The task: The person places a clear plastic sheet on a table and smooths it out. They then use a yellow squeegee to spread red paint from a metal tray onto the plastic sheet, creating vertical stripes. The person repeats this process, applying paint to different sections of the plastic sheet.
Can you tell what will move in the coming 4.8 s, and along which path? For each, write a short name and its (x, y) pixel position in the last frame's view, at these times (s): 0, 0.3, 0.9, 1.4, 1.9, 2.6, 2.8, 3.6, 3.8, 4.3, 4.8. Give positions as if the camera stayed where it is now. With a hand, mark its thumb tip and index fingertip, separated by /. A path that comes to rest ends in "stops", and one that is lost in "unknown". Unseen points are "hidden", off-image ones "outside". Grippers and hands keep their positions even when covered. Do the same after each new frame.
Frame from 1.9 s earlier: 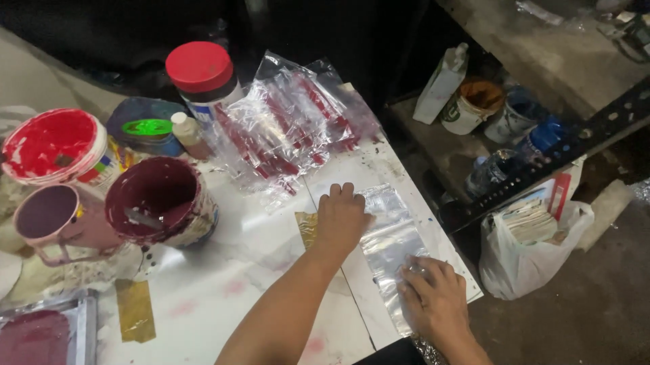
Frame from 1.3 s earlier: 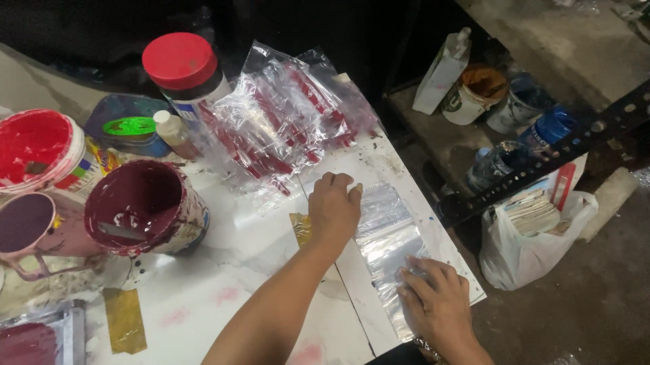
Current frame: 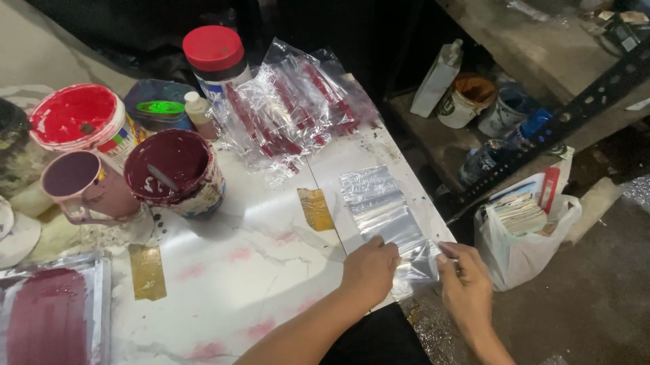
clear plastic sheet: (388, 225) (387, 227) (386, 222) (393, 210) (383, 156) (375, 182) (388, 170) (381, 153) (373, 155) (364, 150) (333, 197)
left hand: (390, 257)/(389, 270) (376, 266)/(388, 266) (394, 254)/(394, 260) (385, 194)/(388, 208) (375, 115)/(374, 133) (364, 157)/(369, 171) (379, 147)/(384, 163) (372, 129)/(381, 138) (362, 129)/(369, 137) (343, 128)/(352, 138) (269, 195)/(270, 190)
right hand: (441, 259)/(439, 248) (439, 258)/(445, 237) (453, 243)/(445, 231) (393, 268)/(393, 249) (390, 267)/(389, 250) (374, 248)/(381, 219) (361, 250)/(366, 233) (363, 216)/(371, 213) (378, 203)/(374, 206) (401, 200)/(416, 178) (367, 240)/(349, 230)

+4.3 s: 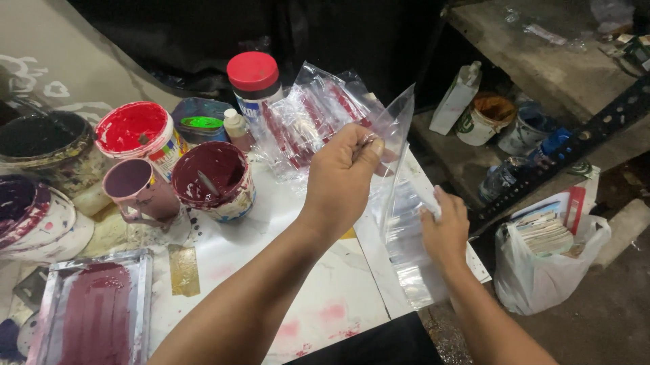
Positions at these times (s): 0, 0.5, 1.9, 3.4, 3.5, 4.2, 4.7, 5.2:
clear plastic sheet: (391, 162) (357, 209) (320, 265) (256, 289) (251, 293) (274, 285) (277, 282) (269, 282)
clear plastic sheet: hidden hidden hidden (330, 237) (329, 233) (427, 154) (401, 232) (388, 233)
left hand: (375, 142)/(383, 151) (303, 202)/(303, 198) (290, 269)/(291, 287) (168, 314)/(172, 313) (163, 316)/(168, 317) (198, 307)/(200, 310) (205, 304)/(205, 307) (193, 305)/(194, 316)
right hand: (423, 212)/(438, 191) (391, 248)/(373, 239) (355, 262)/(361, 245) (357, 237)/(354, 235) (358, 229)/(354, 227) (480, 138)/(481, 131) (433, 258)/(423, 252) (395, 285)/(394, 267)

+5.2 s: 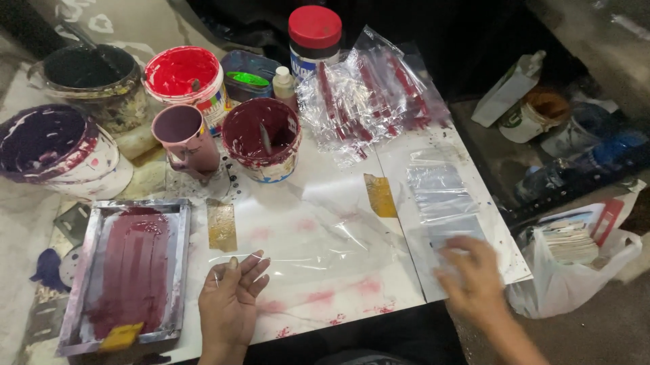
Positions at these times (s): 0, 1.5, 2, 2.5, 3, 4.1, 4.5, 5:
clear plastic sheet: (310, 248) (319, 257) (322, 259) (323, 253) (316, 261) (327, 264) (323, 265) (322, 266)
left hand: (234, 259)/(234, 270) (236, 272)/(231, 243) (234, 261)/(239, 262) (239, 250)/(239, 257) (230, 262)/(231, 256) (283, 272)/(267, 253) (323, 293)/(306, 262) (284, 284)/(264, 253)
right hand: (439, 269)/(440, 250) (416, 239)/(411, 234) (419, 230)/(417, 233) (419, 217)/(415, 210) (400, 227)/(405, 211) (411, 242)/(413, 220) (332, 293)/(336, 255) (354, 285)/(359, 248)

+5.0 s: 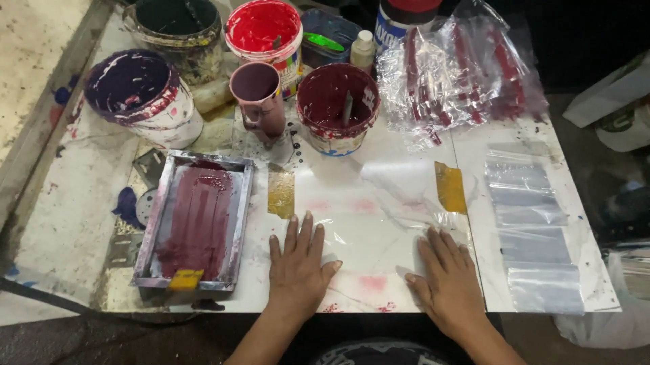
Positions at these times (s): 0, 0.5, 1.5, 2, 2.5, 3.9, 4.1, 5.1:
left hand: (337, 261)/(320, 226) (328, 261)/(318, 224) (321, 257)/(310, 223) (322, 255)/(300, 219) (350, 253)/(322, 213) (361, 253)/(335, 211) (351, 253)/(316, 211) (277, 226)/(287, 218)
right hand: (410, 277)/(421, 240) (420, 272)/(435, 239) (439, 253)/(460, 228) (443, 254)/(461, 229) (442, 259)/(456, 231) (415, 264)/(431, 226) stops

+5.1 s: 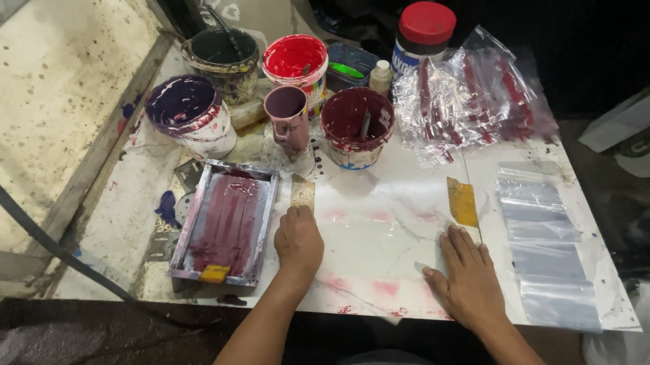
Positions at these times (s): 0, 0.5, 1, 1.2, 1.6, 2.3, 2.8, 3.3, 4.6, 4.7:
left hand: (297, 230)/(307, 223) (299, 224)/(306, 229) (305, 226)/(313, 227) (304, 228)/(306, 229) (306, 227)/(305, 221) (296, 229)/(295, 222) (367, 264)/(351, 231) (360, 269)/(335, 228) stops

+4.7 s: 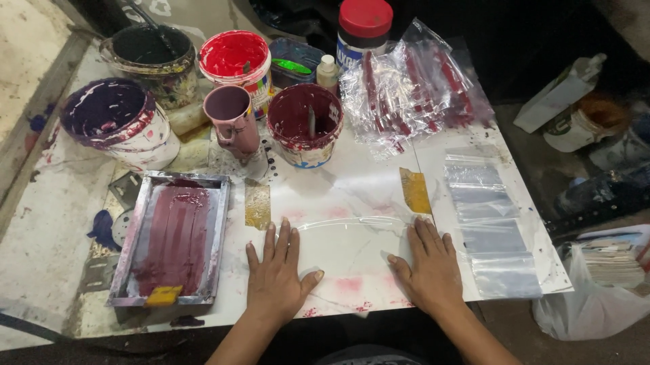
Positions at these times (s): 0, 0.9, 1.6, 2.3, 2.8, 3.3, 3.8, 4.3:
left hand: (320, 269)/(294, 230) (320, 271)/(293, 232) (341, 265)/(319, 226) (345, 267)/(323, 224) (330, 261)/(302, 218) (320, 279)/(287, 233) (326, 280)/(300, 235) (341, 265)/(336, 234)
right hand: (392, 257)/(410, 227) (394, 256)/(409, 226) (378, 261)/(388, 225) (368, 262)/(381, 224) (387, 263)/(403, 222) (395, 262)/(408, 220) (396, 287)/(393, 253) (345, 315)/(342, 272)

